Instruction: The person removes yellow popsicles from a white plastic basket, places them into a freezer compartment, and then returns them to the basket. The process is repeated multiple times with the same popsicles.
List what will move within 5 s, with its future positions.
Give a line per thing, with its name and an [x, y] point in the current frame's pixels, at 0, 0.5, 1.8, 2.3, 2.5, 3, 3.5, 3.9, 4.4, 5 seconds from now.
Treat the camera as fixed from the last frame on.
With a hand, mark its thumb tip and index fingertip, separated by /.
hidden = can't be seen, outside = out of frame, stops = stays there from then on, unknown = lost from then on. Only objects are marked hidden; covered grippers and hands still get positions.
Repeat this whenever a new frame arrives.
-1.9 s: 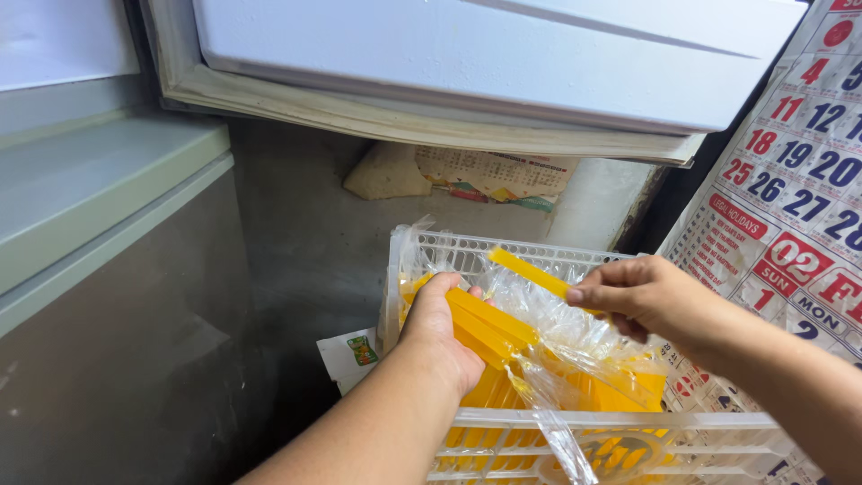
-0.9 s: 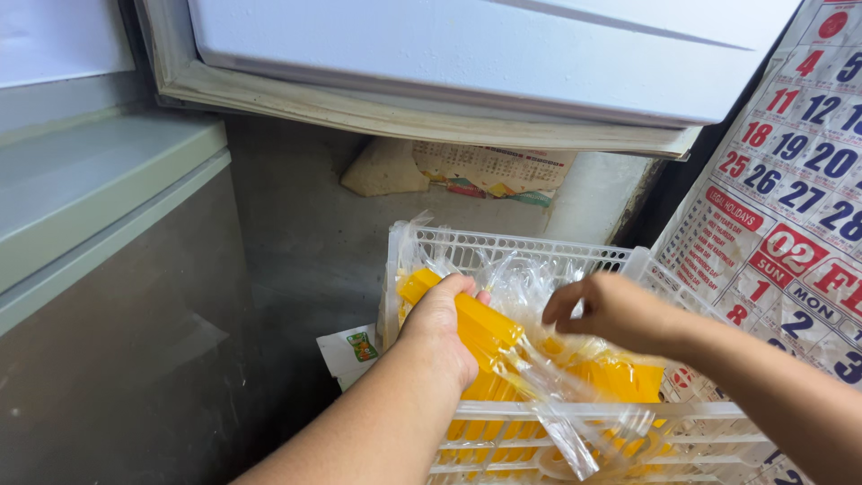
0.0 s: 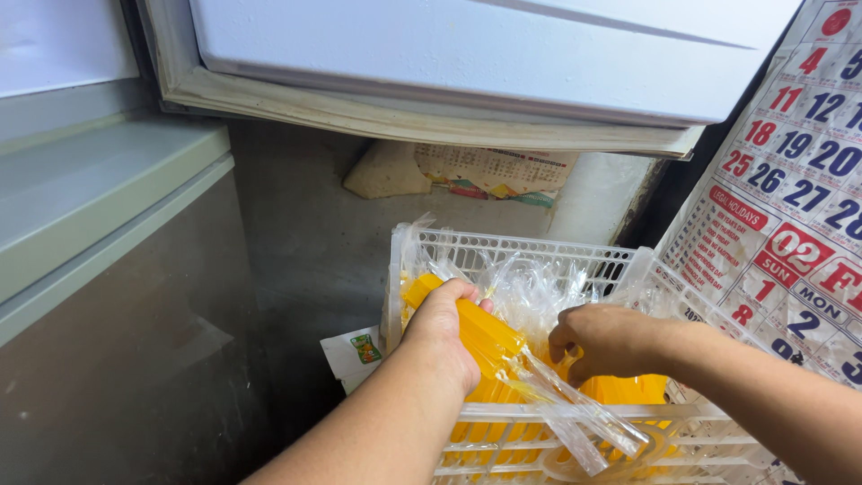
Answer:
bunch of yellow popsicles: [481, 329] [476, 326] [474, 309] [473, 308] [471, 302] [474, 300] [474, 303] [475, 305] [471, 307] [481, 314]
pair of yellow popsicles: hidden hidden hidden hidden hidden hidden hidden hidden [543, 328] [521, 239]
left hand: [474, 283]/[474, 291] [469, 281]/[470, 291] [456, 253]/[473, 272] [459, 255]/[465, 269] [452, 244]/[460, 257] [457, 242]/[465, 257] [453, 244]/[466, 259] [456, 247]/[467, 262] [445, 245]/[465, 266] [440, 240]/[474, 276]
right hand: [575, 387]/[562, 362] [576, 348]/[576, 343] [530, 326]/[526, 309] [559, 317]/[554, 314] [554, 363]/[537, 349] [544, 365]/[526, 349] [553, 372]/[532, 354] [555, 363]/[547, 348] [555, 320]/[561, 326] [567, 198]/[565, 209]

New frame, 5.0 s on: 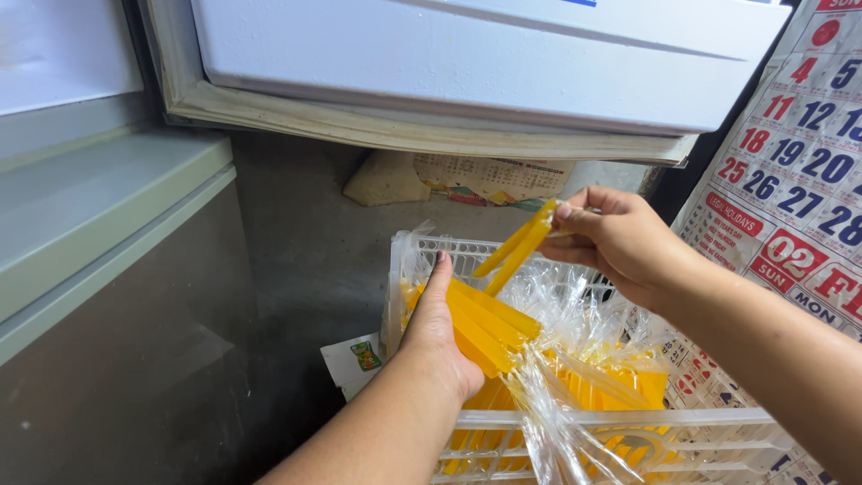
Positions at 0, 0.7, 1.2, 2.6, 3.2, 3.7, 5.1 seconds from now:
bunch of yellow popsicles: [481, 323] [472, 311] [465, 300] [379, 280] outside outside hidden
pair of yellow popsicles: [519, 248] [468, 263] [472, 277] hidden hidden hidden hidden
yellow popsicle: hidden hidden hidden [360, 224] outside outside hidden
left hand: [440, 250]/[474, 285] [419, 239]/[480, 258] [429, 243]/[464, 257] [343, 217]/[393, 223] outside/[27, 118] unknown
right hand: [562, 207]/[561, 218] [514, 270]/[512, 276] [525, 291]/[512, 300] [380, 240]/[397, 251] outside unknown

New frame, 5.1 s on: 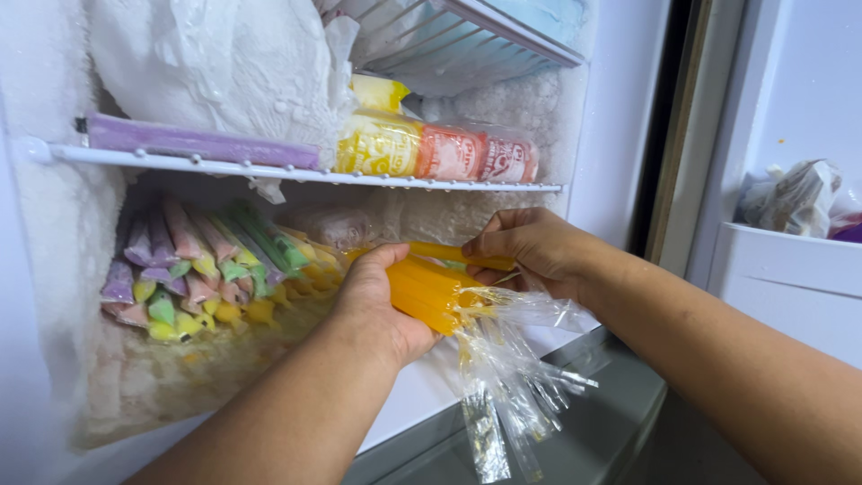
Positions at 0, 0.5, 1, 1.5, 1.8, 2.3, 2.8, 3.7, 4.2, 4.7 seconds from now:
bunch of yellow popsicles: [422, 290] [387, 288] [380, 290] [375, 292] stops
yellow popsicle: [455, 255] [445, 276] hidden hidden hidden hidden hidden hidden hidden hidden
left hand: [403, 246]/[431, 248] [368, 245]/[393, 250] [361, 249]/[385, 252] [358, 250]/[380, 251] [357, 249]/[377, 251] [357, 251]/[375, 252] [352, 251]/[372, 256] [350, 253]/[371, 256] stops
right hand: [470, 247]/[490, 244] [460, 293]/[475, 288] [451, 278]/[458, 279] [433, 279]/[428, 267] [463, 295]/[457, 291] [436, 282]/[437, 282] [409, 280]/[397, 272] [430, 284]/[428, 284] [407, 285]/[392, 273] [418, 299]/[429, 292]

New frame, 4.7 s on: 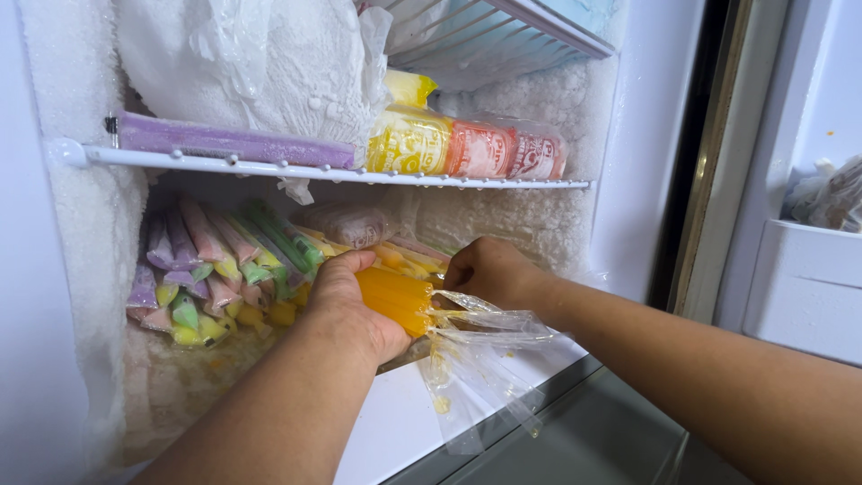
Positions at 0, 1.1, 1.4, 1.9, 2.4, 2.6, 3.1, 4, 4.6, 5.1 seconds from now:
yellow popsicle: hidden hidden hidden hidden hidden hidden hidden hidden [412, 281] [495, 256]
left hand: [371, 256]/[393, 256] [371, 259]/[388, 258] [370, 260]/[385, 263] [367, 264]/[379, 268] [375, 255]/[394, 254] [374, 259]/[395, 256] [381, 260]/[394, 260] [374, 257]/[390, 259] [377, 252]/[399, 253] [376, 248]/[393, 258]
right hand: [442, 299]/[452, 292] [441, 276]/[438, 264] [447, 302]/[447, 293] [440, 301]/[443, 300] [417, 286]/[403, 278] [424, 283]/[412, 272] [520, 263]/[513, 251] [520, 252]/[513, 252] [448, 286]/[434, 279] [517, 259]/[514, 255]

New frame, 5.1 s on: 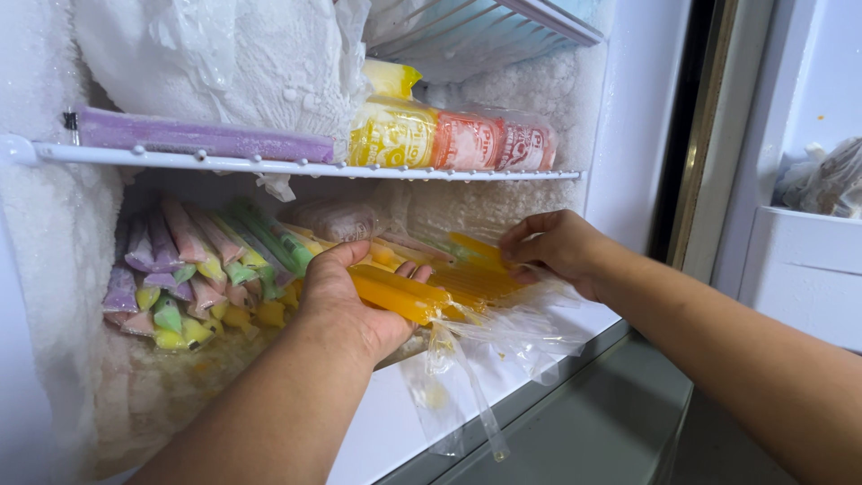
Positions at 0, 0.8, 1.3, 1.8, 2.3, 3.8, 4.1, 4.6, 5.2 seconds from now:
right hand: [507, 254]/[504, 251] [517, 273]/[517, 267] [420, 292]/[409, 282] [474, 269]/[464, 257] [510, 276]/[505, 269] [497, 280]/[491, 269] [495, 282]/[490, 276] [422, 265]/[416, 268] [433, 275]/[423, 262]

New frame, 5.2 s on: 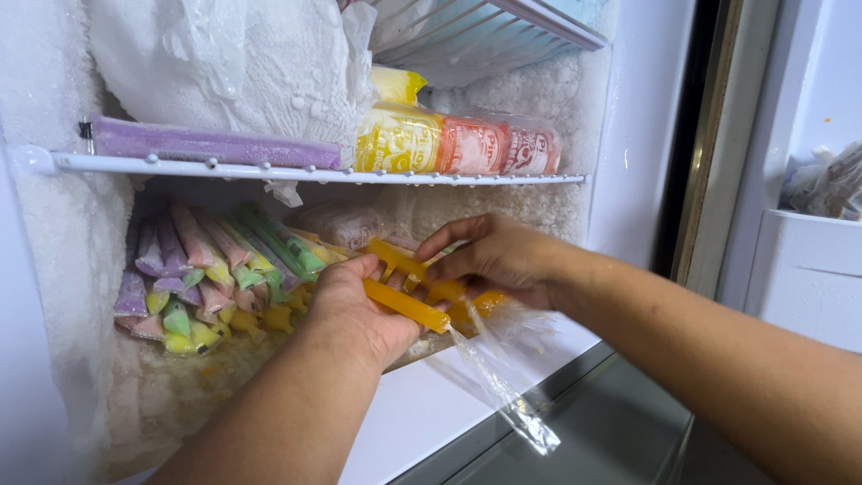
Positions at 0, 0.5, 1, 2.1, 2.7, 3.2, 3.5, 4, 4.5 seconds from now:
bunch of yellow popsicles: [404, 304] [404, 303] [403, 303] [453, 288] [449, 288] [468, 286] stops
yellow popsicle: [408, 265] [463, 276] hidden hidden hidden hidden hidden hidden hidden
left hand: [368, 264]/[395, 255] [370, 262]/[393, 256] [368, 263]/[392, 258] [369, 248]/[393, 264] [369, 248]/[392, 263] [367, 253]/[393, 262] [390, 244]/[419, 245] [632, 256]/[661, 270] [845, 380]/outside
right hand: [436, 278]/[427, 264] [492, 286]/[486, 274] [433, 270]/[431, 276] [483, 290]/[477, 273] [482, 290]/[474, 284] [480, 275]/[475, 274] [513, 249]/[503, 248] [691, 286]/[683, 299] outside

